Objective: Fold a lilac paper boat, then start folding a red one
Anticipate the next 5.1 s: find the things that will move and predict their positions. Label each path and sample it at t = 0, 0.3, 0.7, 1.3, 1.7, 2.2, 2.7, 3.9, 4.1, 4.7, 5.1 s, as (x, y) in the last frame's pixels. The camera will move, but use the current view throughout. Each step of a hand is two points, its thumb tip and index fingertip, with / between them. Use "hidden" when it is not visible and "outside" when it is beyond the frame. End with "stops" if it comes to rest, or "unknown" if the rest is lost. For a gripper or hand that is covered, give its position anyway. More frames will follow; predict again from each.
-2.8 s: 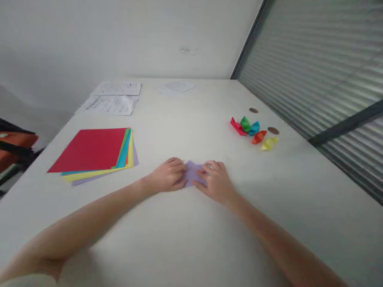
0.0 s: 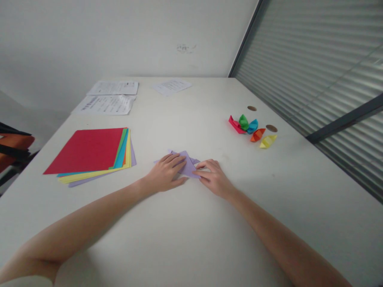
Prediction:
folded lilac paper: (187, 164) (188, 166) (188, 166) (190, 161) (192, 160) (193, 157) (193, 163) stops
left hand: (186, 179)/(189, 163) (186, 182)/(192, 167) (186, 181)/(190, 167) (182, 171)/(187, 163) (183, 174)/(185, 164) (182, 172)/(188, 161) (182, 170)/(185, 167) (182, 167)/(177, 171) (182, 168)/(175, 171) (180, 170)/(175, 170) (180, 170)/(176, 166)
right hand: (199, 175)/(191, 175) (198, 176)/(189, 175) (198, 176)/(190, 177) (204, 169)/(200, 168) (205, 167)/(202, 166) (208, 163)/(204, 163) (203, 171)/(198, 171) (202, 165)/(203, 168) stops

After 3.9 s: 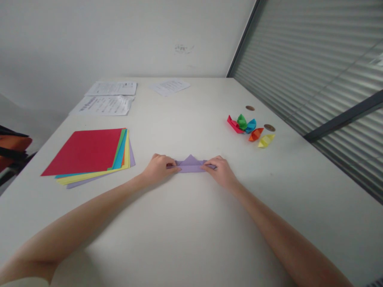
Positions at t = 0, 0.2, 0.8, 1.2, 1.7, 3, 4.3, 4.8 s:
folded lilac paper: (191, 165) (191, 165) (190, 165) (190, 165) (191, 165) (191, 162) (189, 159) (184, 157)
left hand: (180, 167)/(175, 171) (180, 168)/(174, 171) (178, 170)/(173, 170) (178, 170)/(174, 167) (180, 170)/(174, 168) (194, 191)/(187, 170) (190, 186)/(187, 168) (189, 185)/(187, 164)
right hand: (200, 165)/(201, 168) (200, 165)/(202, 167) (200, 167)/(203, 167) (201, 167)/(202, 167) (202, 166)/(203, 167) (201, 167)/(200, 169) (189, 183)/(191, 166) (189, 182)/(189, 167)

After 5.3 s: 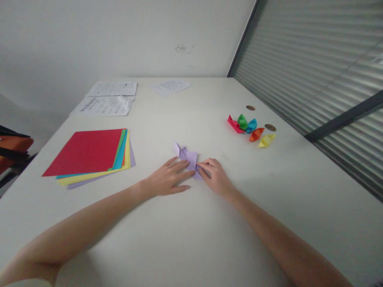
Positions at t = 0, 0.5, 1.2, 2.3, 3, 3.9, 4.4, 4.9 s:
left hand: (188, 188)/(195, 172) (187, 189)/(196, 176) (186, 189)/(197, 173) (179, 167)/(182, 157) (181, 164)/(175, 164) (181, 170)/(186, 170) (199, 198)/(196, 170) (196, 197)/(195, 169)
right hand: (199, 169)/(195, 164) (201, 170)/(193, 166) (201, 167)/(198, 168) (202, 168)/(202, 167) stops

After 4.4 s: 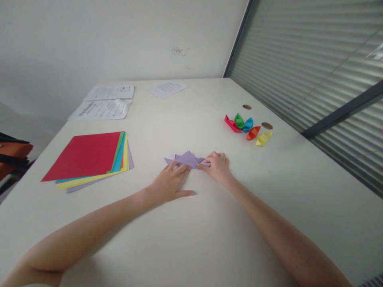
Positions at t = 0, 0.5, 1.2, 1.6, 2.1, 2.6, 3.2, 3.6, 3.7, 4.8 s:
folded lilac paper: (189, 160) (187, 159) (184, 158) (181, 157) (179, 157) (179, 156) (186, 157) stops
left hand: (195, 197)/(192, 170) (193, 196)/(192, 168) (191, 193)/(191, 167) (191, 191)/(188, 166) (188, 189)/(185, 165) (187, 188)/(186, 164) (186, 182)/(183, 163) (185, 180)/(178, 163) (184, 180)/(177, 163) (182, 175)/(177, 156)
right hand: (196, 163)/(202, 166) (195, 163)/(200, 167) (198, 159)/(207, 166) (186, 178)/(187, 167) (196, 165)/(200, 171) (193, 167)/(195, 167) (189, 177)/(189, 163) (190, 176)/(191, 163) (189, 176)/(191, 163) (202, 163)/(203, 164)

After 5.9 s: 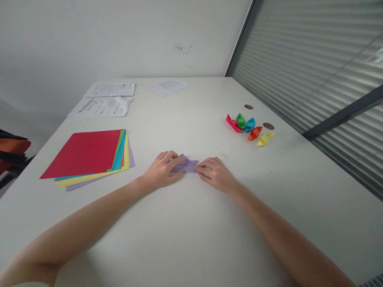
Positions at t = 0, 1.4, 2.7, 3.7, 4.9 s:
left hand: (181, 171)/(185, 159) (179, 167)/(181, 166) (179, 164)/(178, 165) (178, 171)/(177, 167) (183, 168)/(179, 171)
right hand: (199, 172)/(194, 171) (199, 172)/(197, 164) (195, 166)/(199, 166) (195, 167)/(199, 167) (198, 162)/(203, 163)

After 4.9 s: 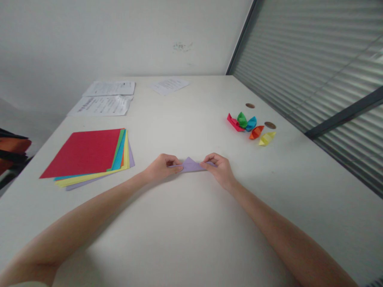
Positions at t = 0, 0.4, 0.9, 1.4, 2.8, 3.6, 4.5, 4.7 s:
folded lilac paper: (191, 166) (191, 167) (190, 162) (192, 165) (186, 172) (191, 170) (202, 166) (203, 167)
left hand: (184, 168)/(180, 171) (186, 173)/(181, 172) (183, 166)/(180, 166) (186, 169)/(179, 172) (190, 178)/(188, 181) (189, 179)/(184, 181) (190, 173)/(187, 176) (190, 179)/(187, 176)
right hand: (199, 163)/(204, 163) (198, 164)/(199, 161) (199, 166)/(204, 155) (201, 162)/(201, 156) (188, 173)/(190, 176) (195, 168)/(197, 174) (189, 174)/(191, 176) (190, 175)/(192, 178)

